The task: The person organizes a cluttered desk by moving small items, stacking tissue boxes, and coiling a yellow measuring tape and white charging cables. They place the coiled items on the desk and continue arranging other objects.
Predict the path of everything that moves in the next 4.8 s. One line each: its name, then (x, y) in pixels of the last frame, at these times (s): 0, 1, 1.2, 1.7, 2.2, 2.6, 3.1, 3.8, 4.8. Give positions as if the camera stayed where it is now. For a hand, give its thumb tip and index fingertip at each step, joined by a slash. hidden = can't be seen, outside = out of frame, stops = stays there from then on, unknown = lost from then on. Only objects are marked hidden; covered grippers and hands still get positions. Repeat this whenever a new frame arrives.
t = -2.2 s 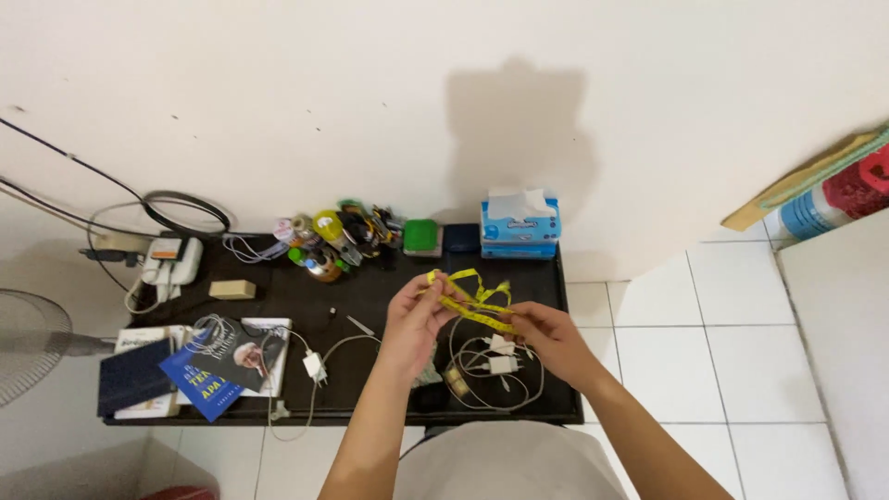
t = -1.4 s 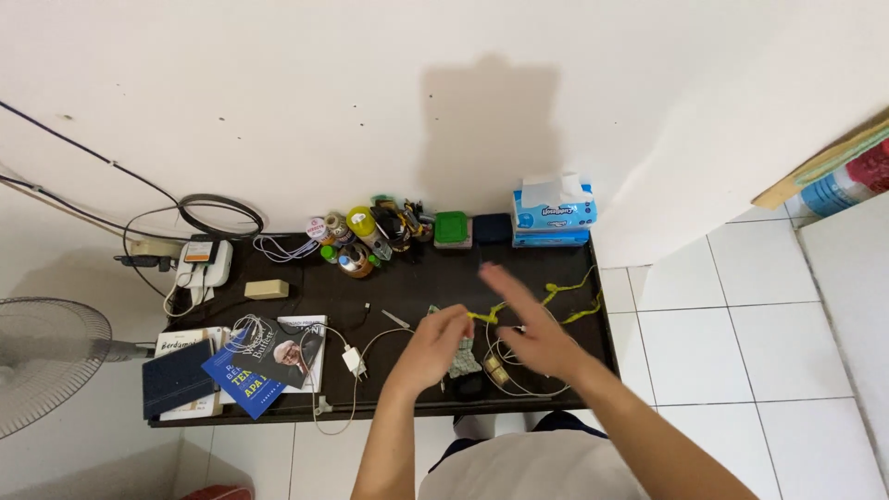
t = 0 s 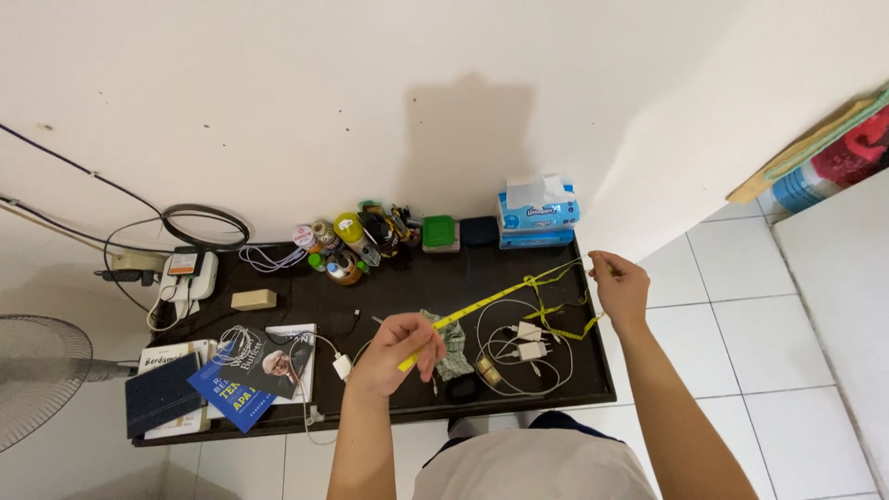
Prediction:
yellow measuring tape: (500, 296) (494, 298) (494, 287) (496, 287) (490, 297) (446, 288) (479, 289) (439, 295) (406, 305)
left hand: (431, 328)/(437, 344) (481, 354)/(485, 315) (478, 314)/(492, 314) (476, 292)/(492, 296) (479, 285)/(482, 287) (418, 264)/(419, 256) (456, 277)/(478, 280) (438, 291)/(452, 293) (386, 265)/(398, 285)
right hand: (595, 257)/(591, 255) (523, 276)/(515, 294) (517, 272)/(509, 290) (513, 273)/(513, 297) (492, 275)/(468, 302) (476, 306)/(465, 340) (476, 295)/(477, 321) (470, 318)/(476, 332) (448, 346)/(446, 348)

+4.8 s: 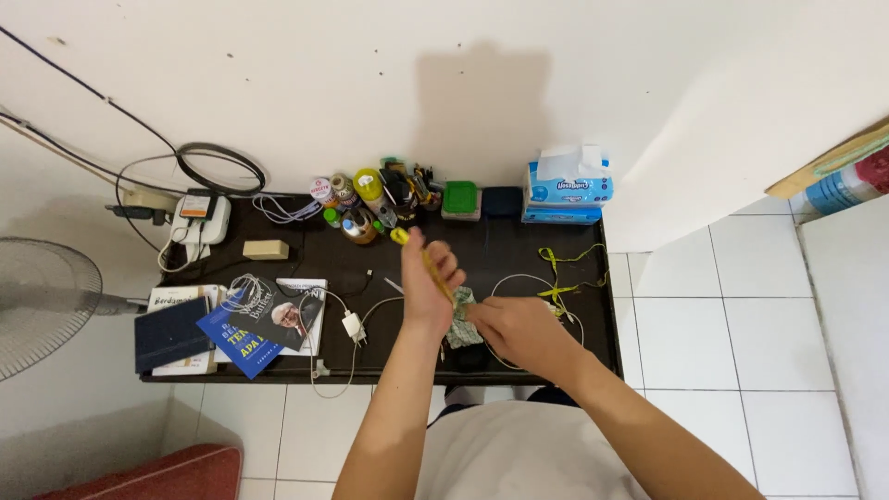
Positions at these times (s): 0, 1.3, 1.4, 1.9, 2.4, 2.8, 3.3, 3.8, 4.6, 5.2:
yellow measuring tape: (433, 272) (483, 310) (480, 311) (486, 274) (470, 277) (477, 289) (499, 278) (473, 304) (412, 279) (425, 282)
left hand: (416, 229)/(425, 250) (486, 266)/(504, 271) (483, 268)/(496, 270) (456, 275)/(461, 302) (434, 282)/(428, 277) (448, 264)/(464, 250) (491, 281)/(499, 312) (437, 263)/(460, 280) (349, 257)/(389, 250) (384, 256)/(403, 269)
right hand: (474, 319)/(471, 321) (491, 272)/(479, 268) (487, 275)/(486, 280) (502, 243)/(517, 266) (495, 249)/(504, 265) (464, 296)/(466, 301) (498, 264)/(496, 277) (467, 282)/(455, 274) (451, 291)/(453, 321) (484, 299)/(484, 313)

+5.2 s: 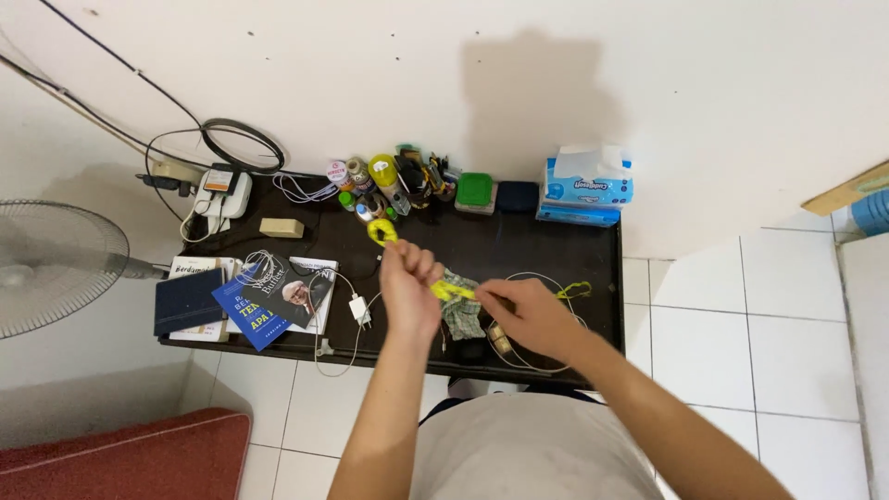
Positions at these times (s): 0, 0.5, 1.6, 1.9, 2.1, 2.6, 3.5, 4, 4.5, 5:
yellow measuring tape: (424, 272) (477, 256) (482, 265) (466, 255) (456, 258) (447, 271) (420, 280) (436, 271) (442, 287) (473, 279)
left hand: (386, 243)/(403, 258) (465, 252)/(498, 274) (457, 257)/(471, 294) (472, 262)/(460, 252) (451, 257)/(469, 273) (411, 245)/(441, 270) (377, 254)/(398, 260) (429, 241)/(427, 236) (438, 231)/(442, 231) (466, 255)/(459, 247)
right hand: (480, 294)/(478, 308) (475, 248)/(466, 235) (495, 259)/(485, 264) (474, 239)/(464, 235) (464, 258)/(462, 250) (463, 266)/(463, 256) (453, 299)/(445, 285) (488, 303)/(488, 301) (473, 325)/(474, 327) (471, 315)/(483, 293)

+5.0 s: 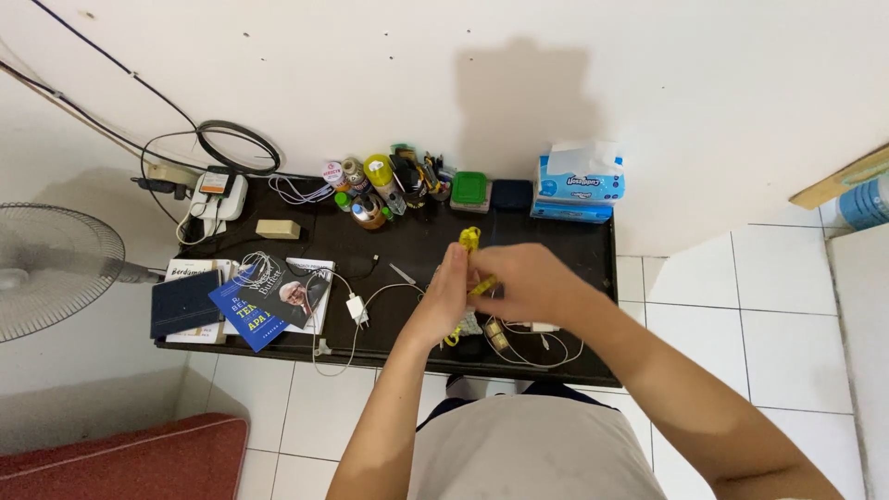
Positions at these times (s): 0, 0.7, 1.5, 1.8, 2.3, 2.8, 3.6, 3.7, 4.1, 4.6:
yellow measuring tape: (468, 271) (463, 316) (476, 248) (474, 241) (401, 258) (423, 239) (485, 268) (494, 267) (531, 264) (595, 251)
left hand: (462, 246)/(454, 241) (488, 264)/(494, 301) (507, 269)/(463, 230) (475, 249)/(497, 245) (375, 236)/(398, 242) (436, 226)/(406, 232) (539, 292)/(480, 246) (537, 295)/(489, 248) (559, 277)/(521, 245) (588, 253)/(586, 277)
right hand: (467, 306)/(479, 284) (471, 249)/(495, 262) (484, 228)/(479, 227) (491, 219)/(488, 213) (463, 293)/(452, 302) (487, 330)/(490, 330) (485, 259)/(492, 208) (491, 256)/(491, 213) (529, 251)/(527, 244) (606, 231)/(601, 230)

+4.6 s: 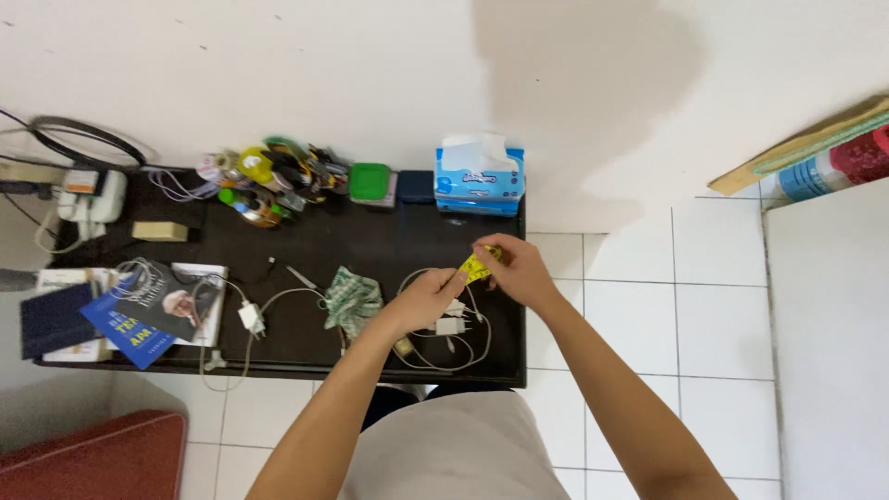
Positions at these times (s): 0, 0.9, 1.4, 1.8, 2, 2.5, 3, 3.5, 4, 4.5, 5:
yellow measuring tape: (475, 265) (480, 232) (472, 228) (473, 219) stops
white charger with cable: (454, 308) (454, 308) (454, 308) (454, 308) (454, 308) (454, 308) (447, 308) (444, 305) (467, 292) (469, 272) (406, 332)
left hand: (459, 273)/(462, 297) (473, 229)/(464, 241) (454, 228)/(456, 216) (468, 249)/(471, 226) (470, 258)/(469, 237) (454, 255)/(461, 246) (430, 328)/(424, 307) (405, 317)/(399, 323) (391, 310)/(397, 319) (317, 274)/(330, 290) (325, 292)/(317, 288)
right hand: (474, 250)/(473, 247) (485, 224)/(487, 227) (491, 225)/(484, 225) (497, 238)/(483, 223) (490, 254)/(476, 239) (485, 247)/(472, 231) (448, 316)/(451, 296) (438, 308)/(440, 295) (461, 301)/(457, 295) (457, 298)/(442, 305) (397, 334)/(401, 313)

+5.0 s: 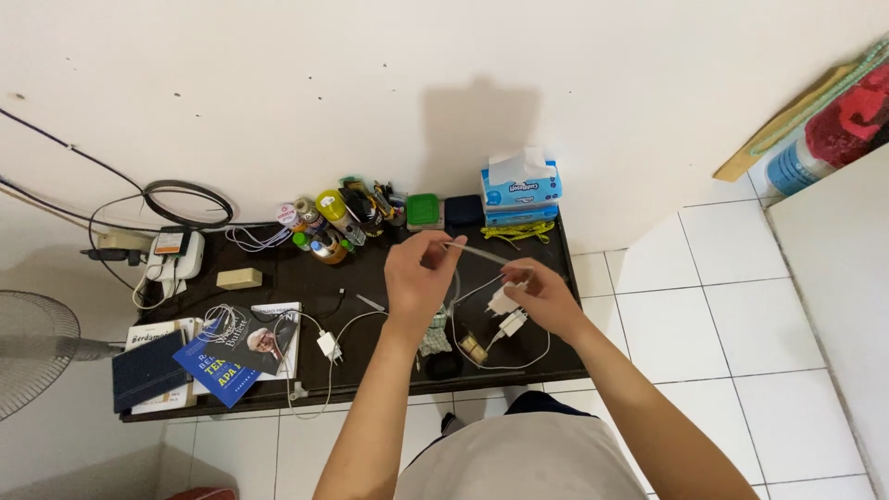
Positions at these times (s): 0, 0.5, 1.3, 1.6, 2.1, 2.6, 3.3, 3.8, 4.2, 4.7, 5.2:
white charger with cable: (506, 297) (581, 254) (489, 268) (504, 271) (495, 329) (560, 305) (516, 327) (512, 271) (475, 287) (449, 271) (390, 249)
left hand: (460, 244)/(451, 244) (400, 215)/(386, 238) (375, 174)/(394, 176) (350, 186)/(363, 187) (329, 196)/(342, 197) (300, 254)/(311, 269) (483, 308)/(492, 261) (461, 274)/(461, 298) (481, 302)/(476, 270) (454, 269)/(477, 287) (415, 234)/(417, 267)
right hand: (504, 293)/(504, 275) (582, 215)/(589, 204) (485, 279)/(479, 281) (483, 281)/(482, 264) (457, 305)/(452, 320) (518, 287)/(521, 303) (480, 286)/(485, 311) (496, 283)/(488, 269) (480, 266)/(460, 280) (460, 280)/(463, 283) (444, 293)/(435, 293)

